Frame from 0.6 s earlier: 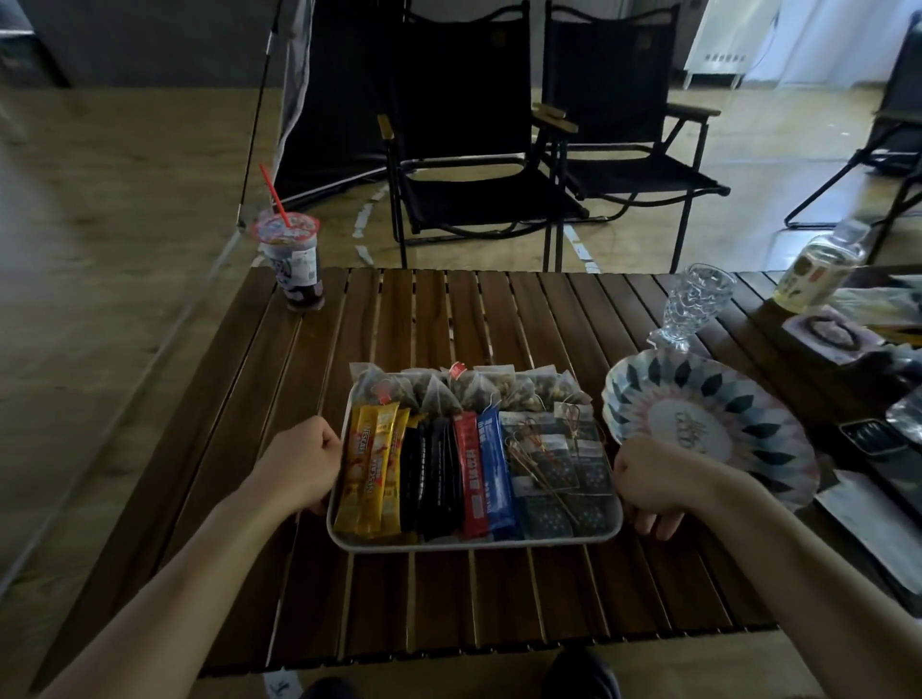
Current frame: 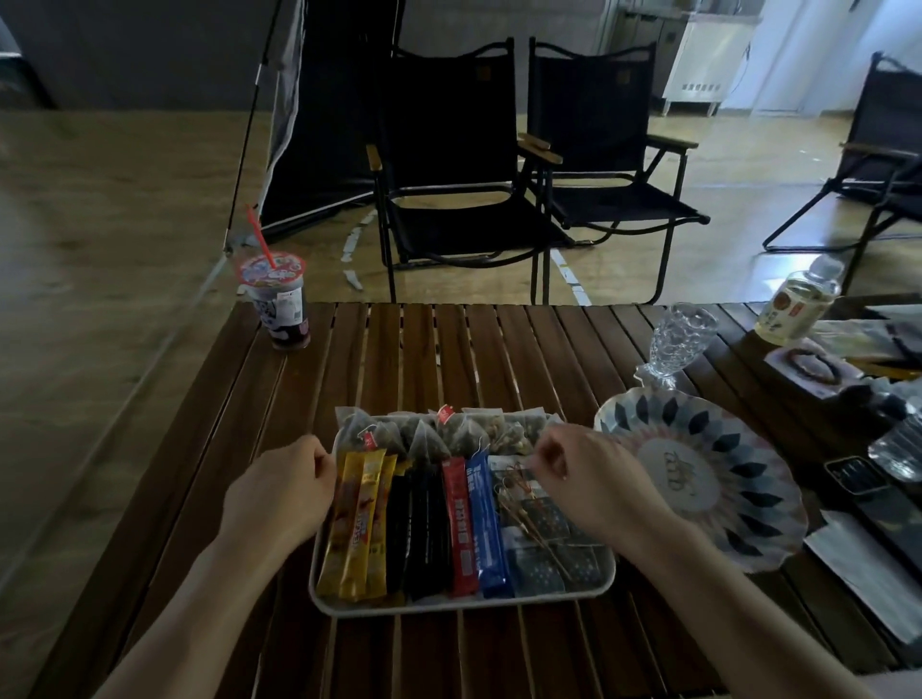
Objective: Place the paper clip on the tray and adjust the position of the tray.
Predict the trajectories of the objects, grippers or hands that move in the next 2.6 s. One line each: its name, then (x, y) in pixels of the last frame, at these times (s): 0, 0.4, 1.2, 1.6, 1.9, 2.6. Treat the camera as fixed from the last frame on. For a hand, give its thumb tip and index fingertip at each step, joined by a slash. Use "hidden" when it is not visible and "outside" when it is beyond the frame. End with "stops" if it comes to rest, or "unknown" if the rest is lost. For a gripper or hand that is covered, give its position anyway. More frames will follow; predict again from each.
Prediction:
clear cut-glass goblet: (677, 346) (678, 337) (525, 322) (450, 351) stops
left hand: (337, 456)/(333, 466) (345, 444)/(340, 449) (360, 428)/(358, 432) (321, 458)/(317, 451) (333, 469)/(328, 461) (324, 507)/(331, 500)
right hand: (526, 459)/(532, 461) (652, 359)/(709, 344) (511, 333)/(552, 297) (436, 368)/(466, 323) (453, 381)/(490, 348) (613, 532)/(607, 544)

